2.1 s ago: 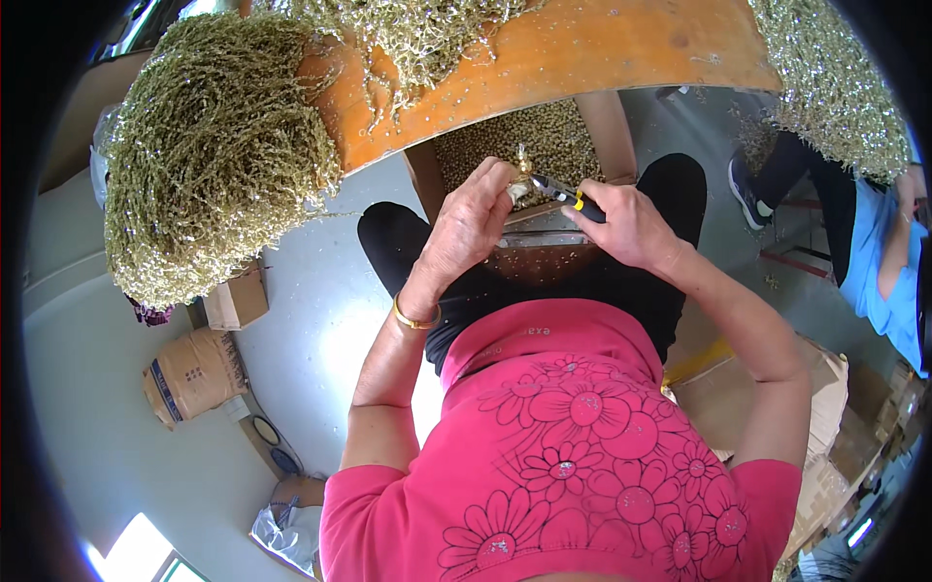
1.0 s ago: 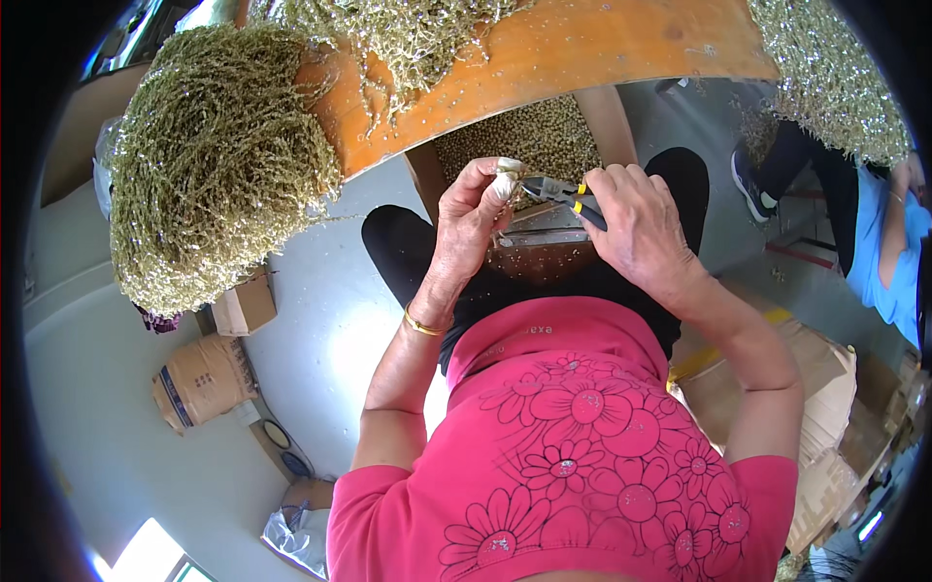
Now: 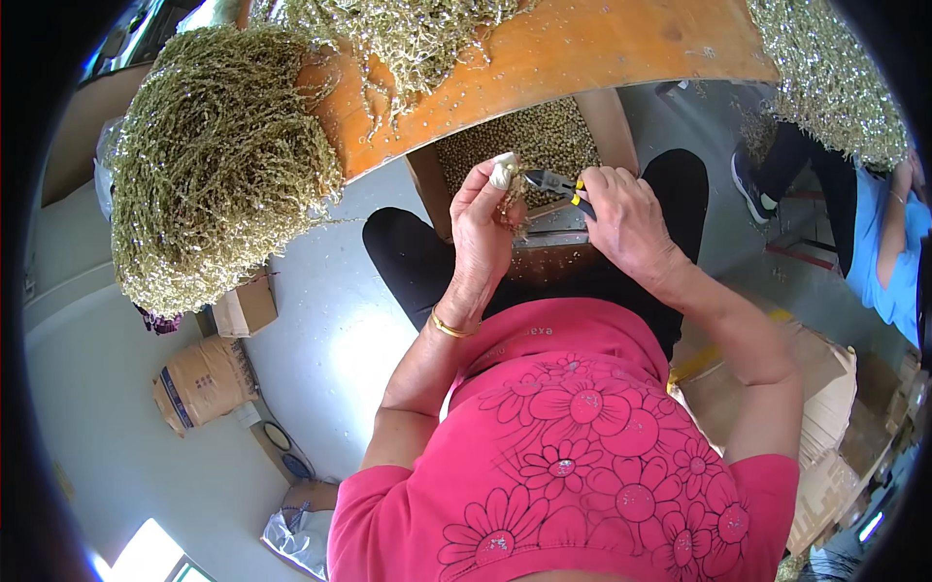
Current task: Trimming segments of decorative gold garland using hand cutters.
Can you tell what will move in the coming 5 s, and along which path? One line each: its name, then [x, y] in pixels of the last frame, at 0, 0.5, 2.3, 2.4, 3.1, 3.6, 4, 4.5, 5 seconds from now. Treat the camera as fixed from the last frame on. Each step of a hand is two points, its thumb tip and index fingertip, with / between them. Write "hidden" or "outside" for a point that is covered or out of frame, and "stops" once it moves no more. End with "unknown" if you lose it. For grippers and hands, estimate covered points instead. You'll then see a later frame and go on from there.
black and yellow hand cutters: [574, 191] [575, 203] [578, 145] [581, 142] [537, 143] [564, 176] [579, 166] [633, 164] [686, 153]
small bunch of gold garland strands: [513, 201] [525, 220] [499, 185] [498, 185] [514, 183] [500, 146] [492, 114] [561, 61] [645, 21]
left hand: [500, 167]/[509, 158] [514, 184]/[522, 190] [487, 152]/[498, 161] [480, 154]/[491, 163] [497, 169]/[500, 171] [423, 81]/[445, 95] [383, 56]/[399, 69] [478, 0]/[468, 12] outside
right hand: [600, 203]/[595, 189] [587, 215]/[587, 194] [557, 138]/[543, 139] [563, 132]/[548, 131] [524, 169]/[516, 154] [562, 201]/[545, 194] [567, 184]/[552, 172] [620, 160]/[610, 166] [683, 141]/[670, 139]

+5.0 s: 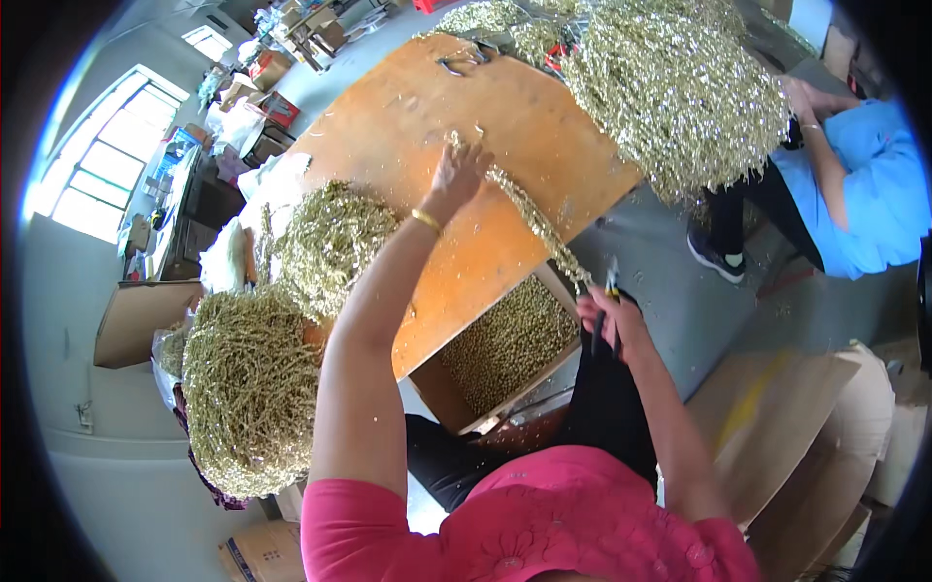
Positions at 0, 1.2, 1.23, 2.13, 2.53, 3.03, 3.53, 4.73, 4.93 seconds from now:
black and yellow hand cutters: [609, 300] [569, 389] [566, 382] [501, 273] [503, 270] [497, 251] [450, 253] [522, 408] [530, 403]
loose pile of gold garland: [335, 244] [335, 244] [335, 244] [374, 254] [348, 274] [371, 317] [354, 314] [366, 292] [368, 289]
left hand: [477, 171]/[489, 154] [323, 254]/[314, 242] [304, 244]/[297, 234] [334, 177]/[327, 176] [318, 214]/[304, 200] [387, 310]/[339, 272] [381, 313]/[350, 282] [378, 251]/[378, 245] [377, 250]/[380, 243]
right hand: [600, 293]/[593, 294] [552, 402]/[550, 397] [547, 395]/[545, 391] [492, 269]/[484, 267] [494, 268]/[485, 266] [486, 248]/[476, 247] [427, 252]/[431, 248] [506, 426]/[506, 398] [513, 420]/[515, 395]

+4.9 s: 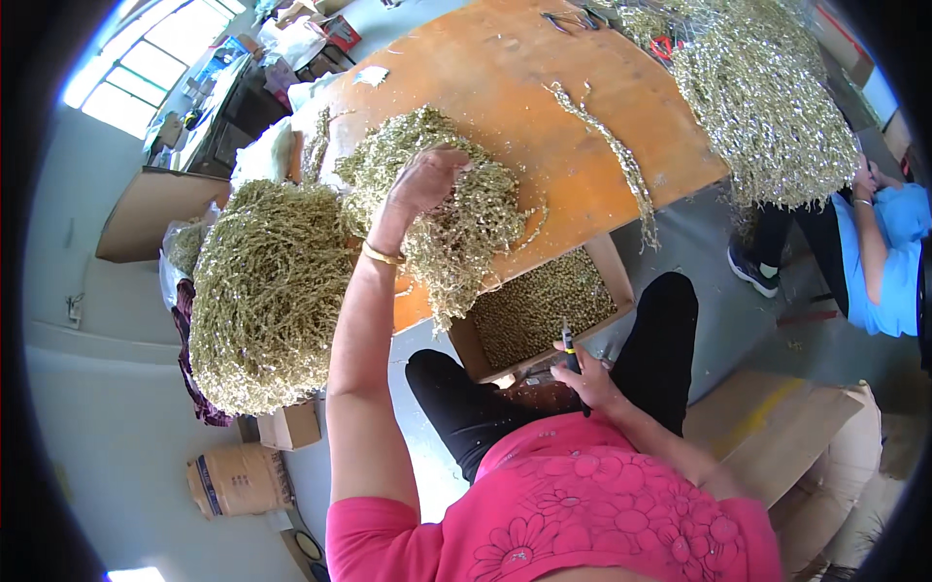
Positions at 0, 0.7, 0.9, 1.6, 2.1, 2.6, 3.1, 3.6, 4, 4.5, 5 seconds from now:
black and yellow hand cutters: [572, 358] [582, 347] [576, 319] [474, 186] [552, 292] [562, 320] [560, 345] [547, 337] [533, 321] [541, 322] [553, 317]
loose pile of gold garland: [437, 204] [439, 201] [434, 206] [417, 216] [432, 245] stops
small bunch of gold garland strands: hidden [389, 131] [369, 134] [300, 433] [521, 356] [505, 367] [523, 338] [513, 341] [514, 360] [514, 344] [524, 350]
left hand: [456, 167]/[460, 161] [373, 102]/[374, 88] [339, 99]/[341, 87] [258, 322]/[249, 290] [522, 326]/[518, 314] [510, 330]/[518, 326] [521, 336]/[520, 325] [510, 332]/[510, 324] [512, 341]/[513, 336] stops
right hand: [554, 372]/[557, 348] [564, 359]/[568, 333] [556, 335]/[561, 301] [457, 206]/[468, 168] [527, 313]/[530, 281] [550, 331]/[547, 301] [555, 362]/[561, 333] [543, 345]/[555, 339] [518, 335]/[526, 335] [524, 336]/[526, 317] [534, 335]/[535, 310]

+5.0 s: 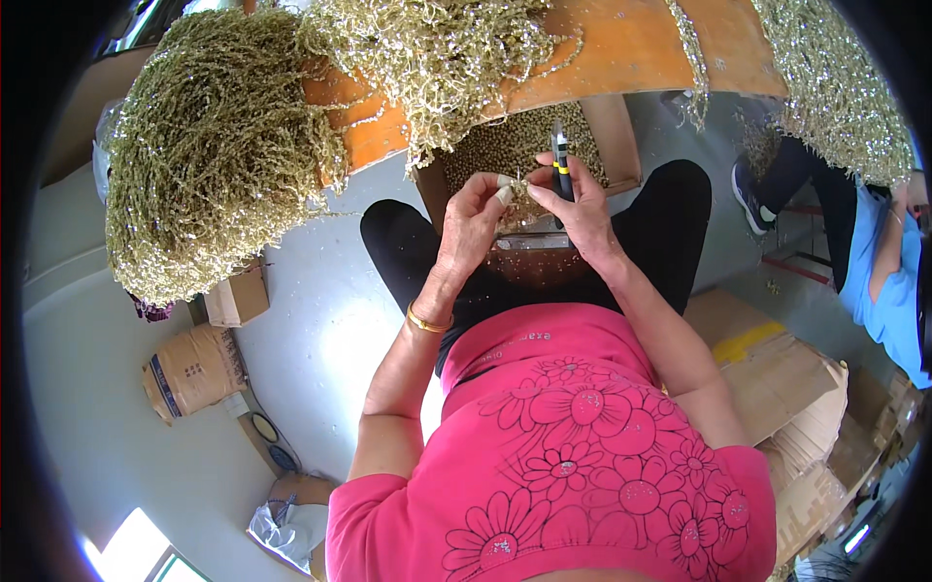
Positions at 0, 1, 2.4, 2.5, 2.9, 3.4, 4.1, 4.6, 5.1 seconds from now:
black and yellow hand cutters: [562, 172] [552, 166] [552, 161] [547, 161] [545, 161] [551, 167] [541, 173] [552, 166] [554, 164]

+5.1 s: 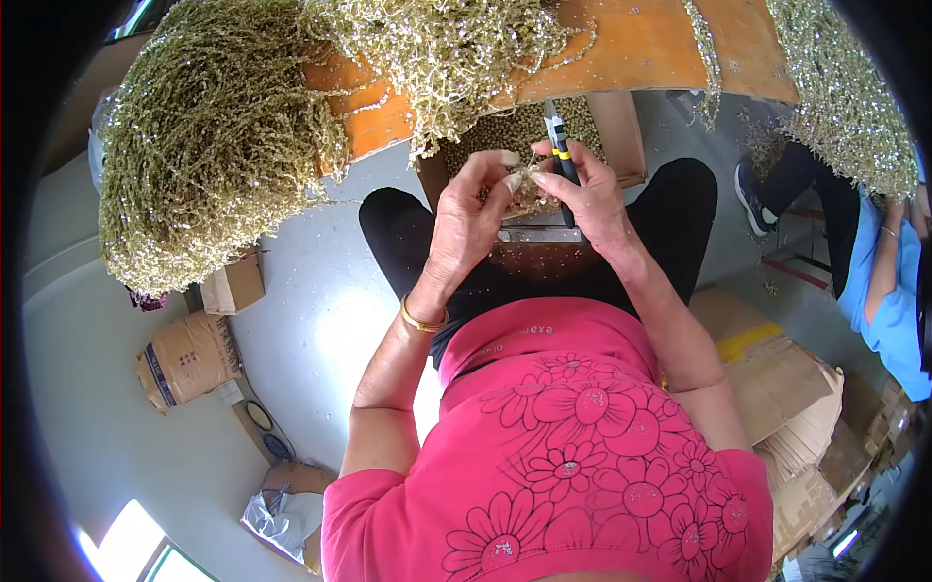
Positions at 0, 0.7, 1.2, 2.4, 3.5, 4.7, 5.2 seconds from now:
black and yellow hand cutters: [562, 159] [556, 162] [549, 167] [545, 169] [542, 176] [553, 151] [577, 178]
small bunch of gold garland strands: [524, 189] [531, 202] [524, 210] [519, 207] [513, 211] [529, 180] [533, 163]
left hand: [514, 183]/[513, 170] [512, 184]/[521, 186] [505, 195]/[513, 193] [509, 198]/[509, 197] [497, 195]/[508, 195] [515, 184]/[524, 187] [479, 146]/[508, 150]
right hand: [541, 177]/[537, 149] [538, 190]/[532, 158] [535, 192]/[528, 168] [531, 192]/[530, 168] [523, 200]/[519, 178] [552, 170]/[558, 144] [567, 160]/[559, 160]

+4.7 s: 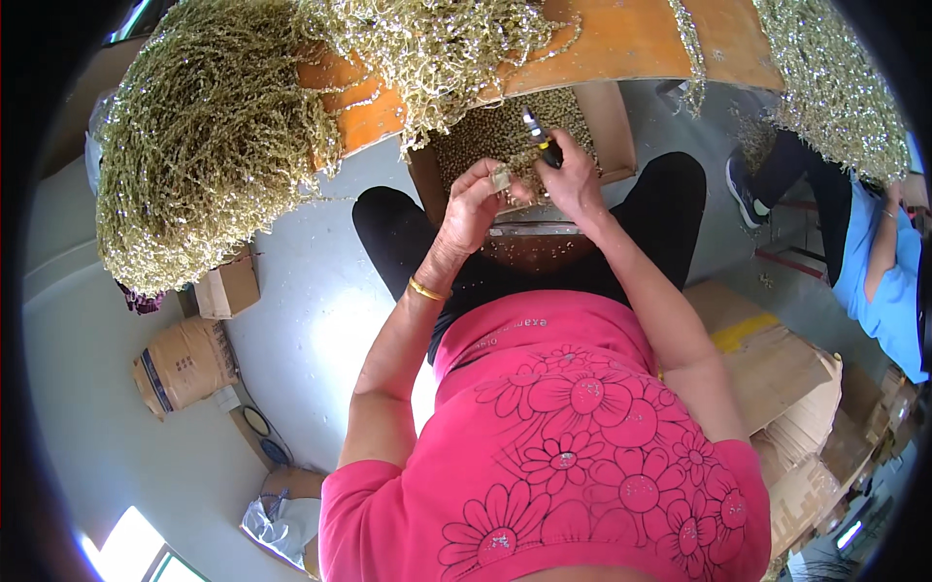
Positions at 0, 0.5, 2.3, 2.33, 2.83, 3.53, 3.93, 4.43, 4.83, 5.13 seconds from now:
black and yellow hand cutters: [543, 144] [568, 170] [608, 175] [610, 176] [563, 233] [547, 233] [560, 178] [563, 152] [604, 125] [618, 126]
small bunch of gold garland strands: [520, 172] [523, 155] [535, 183] [534, 184] [503, 195] [501, 207] [508, 182] [518, 173] [526, 124] [528, 143]
left hand: [506, 175]/[515, 178] [470, 137]/[499, 141] [491, 196]/[487, 213] [491, 194]/[487, 212] [489, 193]/[485, 211] [492, 208]/[495, 223] [502, 190]/[515, 190] [518, 177]/[525, 168] [488, 101]/[498, 106] [496, 116]/[501, 121]
right hand: [542, 163]/[548, 137] [557, 153]/[550, 153] [605, 146]/[581, 148] [609, 148]/[582, 151] [558, 242]/[536, 239] [536, 242]/[527, 254] [531, 203]/[541, 185] [542, 171]/[543, 160] [580, 129]/[576, 122] [597, 132]/[591, 118]

